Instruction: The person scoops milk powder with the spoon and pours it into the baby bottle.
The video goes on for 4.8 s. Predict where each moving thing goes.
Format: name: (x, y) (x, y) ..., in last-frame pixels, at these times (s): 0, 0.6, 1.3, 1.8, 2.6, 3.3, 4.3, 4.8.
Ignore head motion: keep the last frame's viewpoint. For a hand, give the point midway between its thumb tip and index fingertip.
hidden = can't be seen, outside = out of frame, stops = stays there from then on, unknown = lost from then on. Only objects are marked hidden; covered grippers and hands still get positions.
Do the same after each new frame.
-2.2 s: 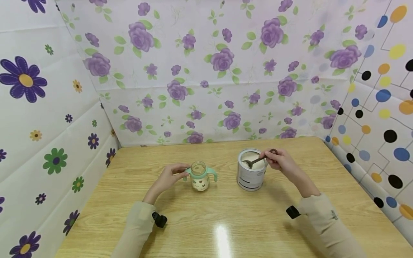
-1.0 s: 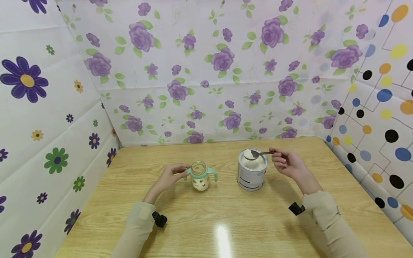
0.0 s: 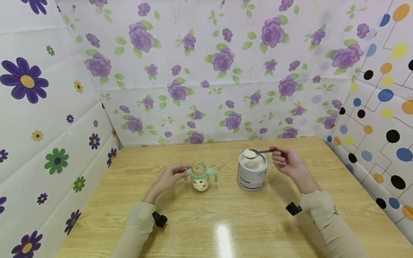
dark brown spoon: (261, 152) (259, 150) (257, 150) (256, 150) (254, 151) (251, 151) (247, 151) (246, 152)
right hand: (269, 145) (268, 144) (266, 142) (264, 143) (261, 143) (259, 143) (255, 143) (253, 143)

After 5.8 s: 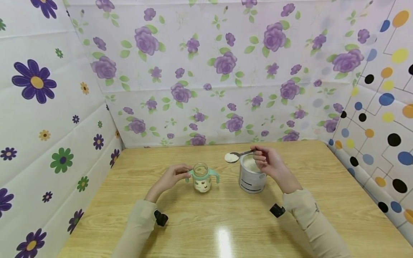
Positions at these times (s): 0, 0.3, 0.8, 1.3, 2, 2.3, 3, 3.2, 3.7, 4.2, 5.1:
dark brown spoon: (243, 153) (242, 154) (240, 154) (237, 154) (235, 154) (234, 154) (231, 154) (232, 154) (230, 154) (229, 155) (227, 156)
right hand: (251, 145) (250, 145) (247, 145) (244, 146) (241, 146) (240, 146) (238, 146) (238, 146) (237, 146) (235, 146) (233, 147)

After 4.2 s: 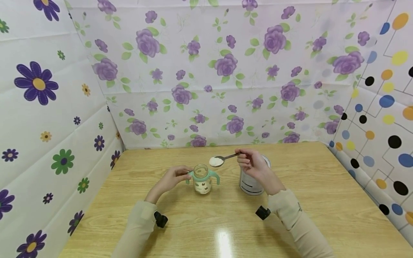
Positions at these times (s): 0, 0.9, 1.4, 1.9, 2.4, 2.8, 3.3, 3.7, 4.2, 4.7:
dark brown spoon: (229, 157) (227, 158) (226, 157) (223, 157) (221, 157) (220, 159) (219, 158) (219, 159) stops
right hand: (235, 148) (233, 149) (231, 149) (230, 149) (228, 149) (226, 150) (225, 150) (224, 151) (223, 151) (221, 151)

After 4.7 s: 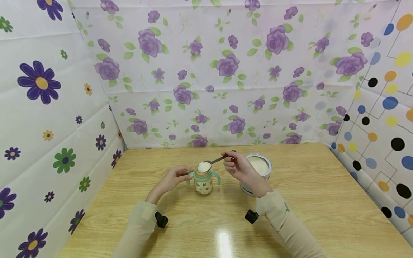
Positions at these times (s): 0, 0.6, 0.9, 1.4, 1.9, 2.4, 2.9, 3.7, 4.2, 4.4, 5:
dark brown spoon: (217, 160) (215, 160) (214, 160) (212, 162) (209, 165) (209, 167) (208, 169) (209, 169) (210, 169) (210, 167) (212, 166)
right hand: (222, 151) (218, 152) (215, 153) (211, 156) (207, 160) (206, 162) (205, 163) (208, 163) (209, 161) (210, 160) (213, 158)

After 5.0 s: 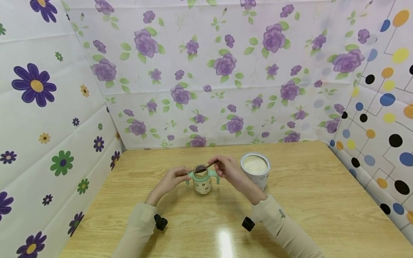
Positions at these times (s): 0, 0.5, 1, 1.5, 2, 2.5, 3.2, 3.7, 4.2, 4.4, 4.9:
dark brown spoon: (210, 166) (212, 164) (214, 162) (216, 158) (216, 158) (216, 158) (218, 157) (220, 156) (223, 157) (225, 155) (228, 155)
right hand: (211, 158) (214, 155) (218, 153) (224, 151) (225, 150) (226, 150) (228, 150) (230, 149) (234, 149) (235, 149) (239, 148)

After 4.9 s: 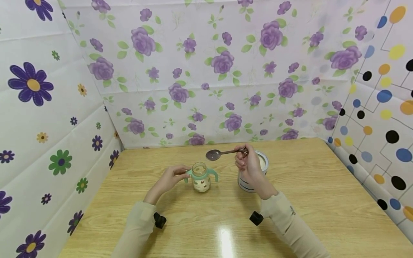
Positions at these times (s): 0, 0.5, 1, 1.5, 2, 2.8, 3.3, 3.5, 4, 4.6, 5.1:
dark brown spoon: (226, 153) (230, 150) (232, 150) (235, 150) (237, 150) (243, 151) (247, 152) (248, 151) (252, 150) (257, 149) (259, 150)
right hand: (237, 146) (241, 145) (243, 143) (246, 142) (248, 141) (253, 141) (257, 140) (258, 140) (263, 139) (266, 138) (263, 141)

